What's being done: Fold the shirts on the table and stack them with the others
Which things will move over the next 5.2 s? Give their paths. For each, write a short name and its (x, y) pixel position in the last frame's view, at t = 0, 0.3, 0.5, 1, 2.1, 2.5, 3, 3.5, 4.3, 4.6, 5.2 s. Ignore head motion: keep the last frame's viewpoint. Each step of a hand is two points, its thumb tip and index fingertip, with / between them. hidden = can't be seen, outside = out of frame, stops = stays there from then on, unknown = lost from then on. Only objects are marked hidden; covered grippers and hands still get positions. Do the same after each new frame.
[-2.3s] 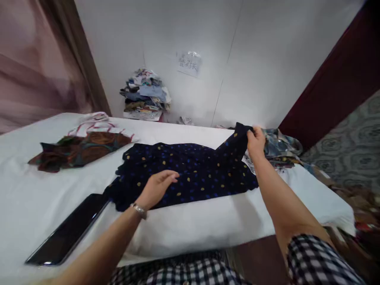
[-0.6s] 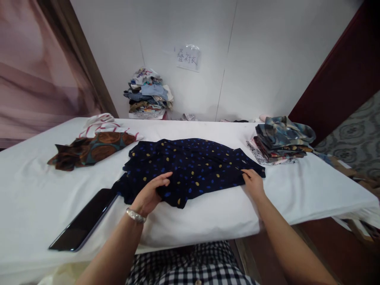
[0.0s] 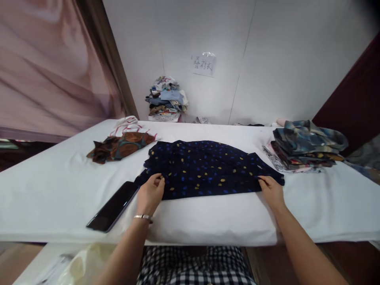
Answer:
navy shirt with blue and yellow spots: (205, 169) (209, 169) (210, 169) (211, 168) (202, 168) (202, 167) (196, 170) (198, 168) (199, 174) (200, 176) (202, 177)
left hand: (164, 177)/(162, 174) (177, 166)/(184, 162) (177, 168)/(188, 165) (161, 189)/(160, 192) (156, 145)/(159, 144) (153, 186)/(161, 185) (150, 185)/(158, 182) (153, 190)/(162, 188) (170, 167)/(169, 165) (171, 152)/(168, 149) (176, 149)/(172, 146)
right hand: (260, 179)/(256, 176) (261, 178)/(258, 175) (261, 180)/(258, 175) (260, 180)/(259, 176) (264, 175)/(264, 172) (264, 179)/(262, 174) (268, 182)/(267, 177) (274, 170)/(277, 168) (249, 156)/(254, 152) (257, 147)/(259, 147) (244, 148)/(246, 146)

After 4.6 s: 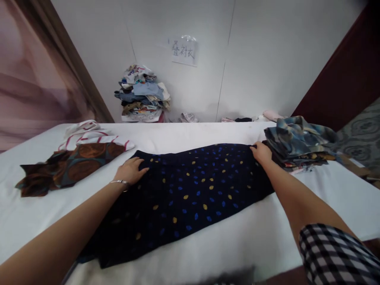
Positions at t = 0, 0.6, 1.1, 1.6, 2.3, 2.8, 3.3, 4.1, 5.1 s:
navy shirt with blue and yellow spots: (187, 192) (190, 192) (191, 195) (195, 193) (194, 189) (190, 180) (199, 188) (189, 191) (183, 190)
left hand: (148, 168)/(145, 163) (155, 161)/(150, 157) (170, 139)/(166, 132) (144, 174)/(139, 173) (134, 155)/(134, 151) (120, 183)/(116, 184) (120, 193)/(121, 194) (149, 177)/(146, 168) (149, 172)/(144, 164)
right hand: (249, 150)/(251, 149) (235, 151)/(237, 147) (217, 145)/(217, 145) (192, 156)/(188, 153) (192, 148)/(192, 149) (183, 204)/(177, 195) (201, 221)/(193, 210) (218, 152)/(215, 152) (215, 109)/(213, 107)

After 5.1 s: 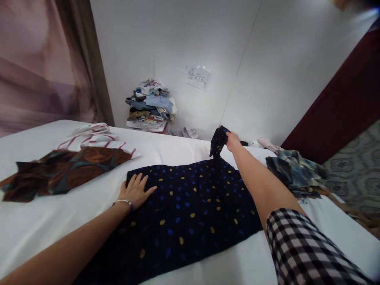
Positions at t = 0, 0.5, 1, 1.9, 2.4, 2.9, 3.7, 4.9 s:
navy shirt with blue and yellow spots: (187, 211) (193, 210) (192, 226) (191, 225) (183, 219) (184, 217) (193, 219) (199, 220)
left hand: (154, 185)/(147, 176) (150, 173)/(153, 171) (134, 210)/(140, 212) (127, 236)/(135, 233) (211, 224)/(214, 225) (216, 243)/(211, 249) (178, 197)/(173, 190) (147, 220)/(143, 220)
right hand: (226, 132)/(224, 130) (244, 140)/(245, 137) (286, 187)/(285, 183) (297, 210)/(298, 200) (243, 199)/(236, 191) (241, 187)/(234, 186) (251, 191)/(242, 188) (251, 186)/(245, 185)

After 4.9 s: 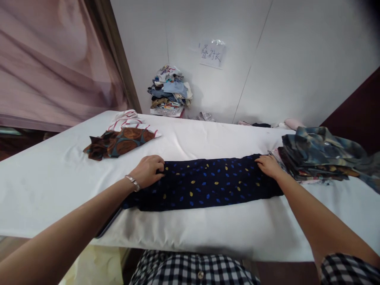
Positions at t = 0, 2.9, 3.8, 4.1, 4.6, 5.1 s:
navy shirt with blue and yellow spots: (205, 184) (199, 182) (223, 181) (227, 182) (228, 185) (241, 181)
right hand: (259, 163)/(254, 162) (241, 158)/(244, 151) (197, 181)/(197, 170) (198, 182)/(198, 171) (198, 182)/(198, 172) (224, 160)/(219, 154)

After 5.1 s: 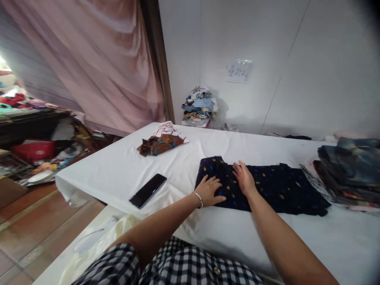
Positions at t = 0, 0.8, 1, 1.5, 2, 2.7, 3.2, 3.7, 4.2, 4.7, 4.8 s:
navy shirt with blue and yellow spots: (260, 188) (256, 187) (254, 187) (248, 186) (239, 187) stops
left hand: (223, 198)/(222, 185) (206, 177)/(204, 171) (206, 179)/(204, 171) (204, 179)/(200, 170) (202, 171)/(201, 171) (211, 174)/(209, 168) (215, 176)/(213, 167) (217, 166)/(217, 166) stops
right hand: (243, 165)/(238, 160) (198, 185)/(196, 167) (212, 165)/(213, 162) (214, 172)/(216, 164) (202, 180)/(207, 171) (251, 173)/(243, 176) (250, 196)/(251, 184) (247, 193)/(249, 185) (249, 198)/(247, 192) (252, 196)/(251, 191) (251, 197)/(249, 193)

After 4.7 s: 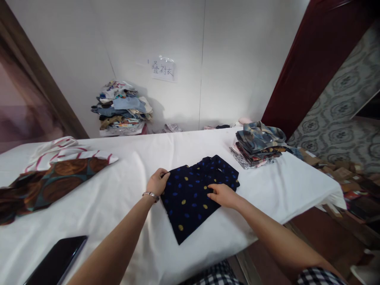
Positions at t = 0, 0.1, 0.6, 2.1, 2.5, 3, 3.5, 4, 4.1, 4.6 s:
navy shirt with blue and yellow spots: (196, 194) (196, 194) (197, 195) (199, 193) (198, 193) (200, 192) stops
left hand: (168, 174)/(168, 177) (168, 176)/(167, 179) (186, 190)/(182, 179) (173, 194)/(172, 194) (177, 196)/(171, 193) (171, 195)/(167, 196) (171, 178)/(167, 174) (199, 169)/(192, 166) stops
right hand: (208, 193)/(206, 188) (208, 195)/(205, 191) (197, 172)/(196, 163) (187, 196)/(187, 179) (197, 196)/(197, 180) (199, 176)/(199, 176) (218, 183)/(217, 181) (222, 190)/(221, 198) (220, 190)/(220, 200) (222, 196)/(220, 202)

